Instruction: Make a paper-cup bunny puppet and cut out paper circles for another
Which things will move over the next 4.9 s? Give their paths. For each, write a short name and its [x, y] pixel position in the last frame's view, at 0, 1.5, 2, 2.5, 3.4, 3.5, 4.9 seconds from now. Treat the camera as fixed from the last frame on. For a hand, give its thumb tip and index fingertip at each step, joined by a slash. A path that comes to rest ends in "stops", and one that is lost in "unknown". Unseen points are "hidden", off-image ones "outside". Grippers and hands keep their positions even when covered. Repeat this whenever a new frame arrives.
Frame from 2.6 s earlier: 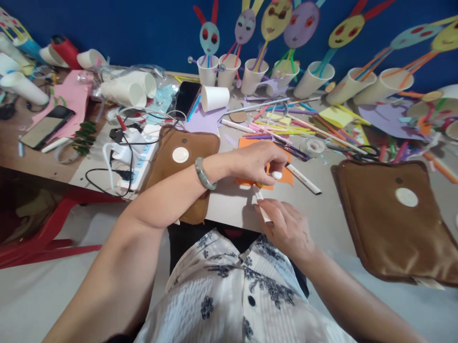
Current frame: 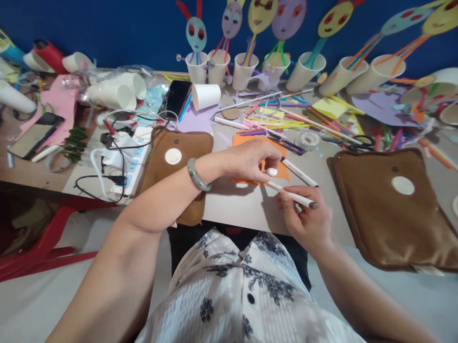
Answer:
white marker pen: [290, 194] [291, 135] [266, 134] [260, 136] [277, 140] [281, 141] [294, 160]
right hand: [281, 194]/[282, 190] [277, 135]/[282, 150] [255, 143]/[260, 151] [261, 158]/[264, 158] unknown

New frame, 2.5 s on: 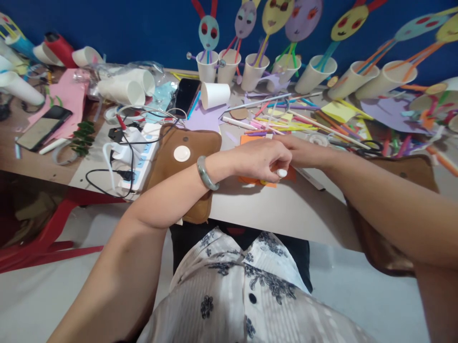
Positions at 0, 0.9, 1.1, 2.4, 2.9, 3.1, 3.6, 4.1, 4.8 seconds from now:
white marker pen: [270, 137] [287, 142] [291, 142] [305, 161] [308, 167] [311, 166] [325, 152] stops
left hand: [272, 176]/[278, 176] [271, 177]/[278, 176] [271, 176]/[278, 175] [276, 180]/[276, 176] [281, 183]/[275, 177] [283, 183]/[277, 177] [291, 172]/[285, 167] [289, 178]/[285, 173] [291, 182]/[286, 175]

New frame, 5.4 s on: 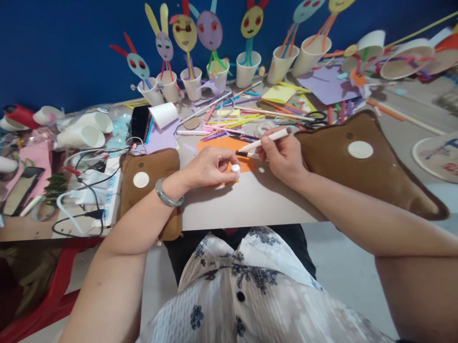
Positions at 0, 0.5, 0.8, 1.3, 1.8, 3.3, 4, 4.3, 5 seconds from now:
white marker pen: [263, 141] [263, 140] [263, 141] [261, 144] [249, 143] [243, 148] [244, 147] [236, 145] [251, 147]
right hand: [263, 137]/[256, 135] [263, 136]/[254, 131] [263, 137]/[254, 132] [259, 139]/[254, 141] [238, 148]/[244, 153] [234, 155]/[242, 162] [234, 152]/[240, 157] [227, 152]/[239, 155] [240, 153]/[245, 157]

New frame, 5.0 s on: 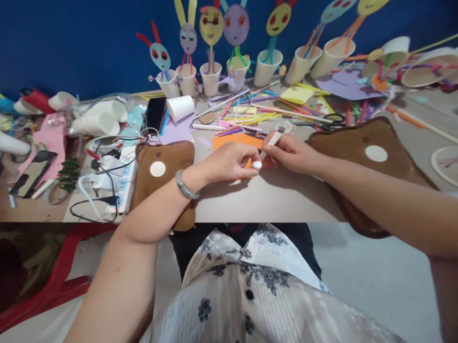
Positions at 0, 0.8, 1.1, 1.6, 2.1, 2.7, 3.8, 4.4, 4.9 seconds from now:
white marker pen: [271, 144] [259, 201] [254, 198] [252, 195] [259, 196] [265, 192] [293, 219] [334, 118] [294, 100]
yellow glue stick with white end: [255, 166] [255, 166] [256, 166] [255, 166] [256, 166] [256, 166] [237, 129] [234, 119] [216, 109]
left hand: [255, 172]/[254, 168] [255, 172]/[255, 168] [254, 171]/[255, 168] [256, 171]/[255, 168] [255, 173]/[255, 168] [256, 172]/[256, 169] [241, 123]/[232, 122] [230, 125]/[227, 117] [217, 107]/[209, 106]
right hand: [260, 149]/[263, 153] [261, 216]/[256, 207] [253, 211]/[251, 202] [252, 204]/[250, 199] [259, 208]/[257, 203] [267, 198]/[263, 197] [291, 222]/[288, 225] [277, 164]/[279, 135] [256, 139]/[257, 111]

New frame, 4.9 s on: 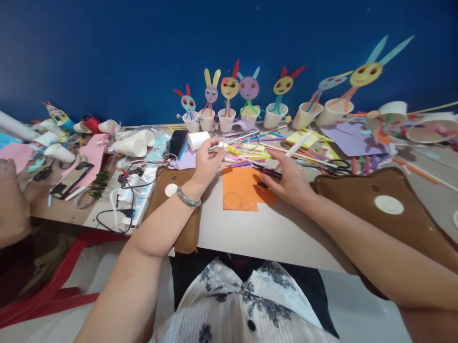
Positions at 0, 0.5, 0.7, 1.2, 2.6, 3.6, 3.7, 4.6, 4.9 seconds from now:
white marker pen: [296, 148] [296, 151] [288, 154] [276, 162] [273, 164] [291, 155] [291, 155] [293, 152] [293, 152]
yellow glue stick with white end: [228, 148] [242, 141] [238, 140] [244, 146] [240, 154] [208, 160] stops
left hand: [228, 146]/[222, 145] [225, 138]/[219, 143] [224, 139]/[218, 140] [220, 157]/[230, 150] [217, 163]/[229, 158] [230, 180]/[243, 183] [231, 181]/[245, 185] unknown
right hand: [262, 175]/[263, 152] [273, 169]/[275, 162] [266, 175]/[268, 169] [262, 182]/[261, 177] [262, 182]/[261, 178] [282, 173]/[277, 168] [283, 173]/[278, 168] [283, 172]/[281, 166] [282, 171]/[282, 166]

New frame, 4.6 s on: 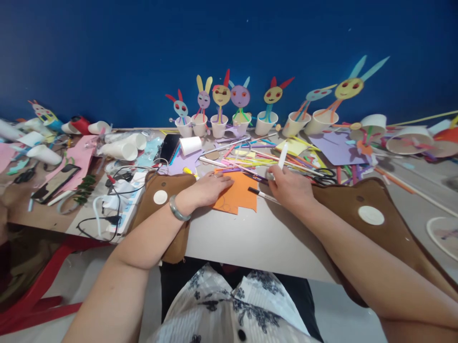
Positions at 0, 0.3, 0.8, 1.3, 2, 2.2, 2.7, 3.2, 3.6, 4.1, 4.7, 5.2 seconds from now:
white marker pen: [281, 160] [282, 160] [283, 160] [282, 160] [282, 161] [282, 161] [281, 161] [280, 161] [280, 161] [282, 159] [312, 134] [284, 181]
right hand: [272, 179]/[271, 173] [271, 178]/[271, 173] [270, 178]/[272, 174] [270, 178]/[272, 174] [270, 178]/[272, 174] [271, 178]/[272, 174] [272, 178]/[271, 175] [272, 178]/[269, 175] [272, 178]/[270, 175] [271, 177]/[271, 174] [290, 155]/[295, 150] [279, 203]/[277, 199]

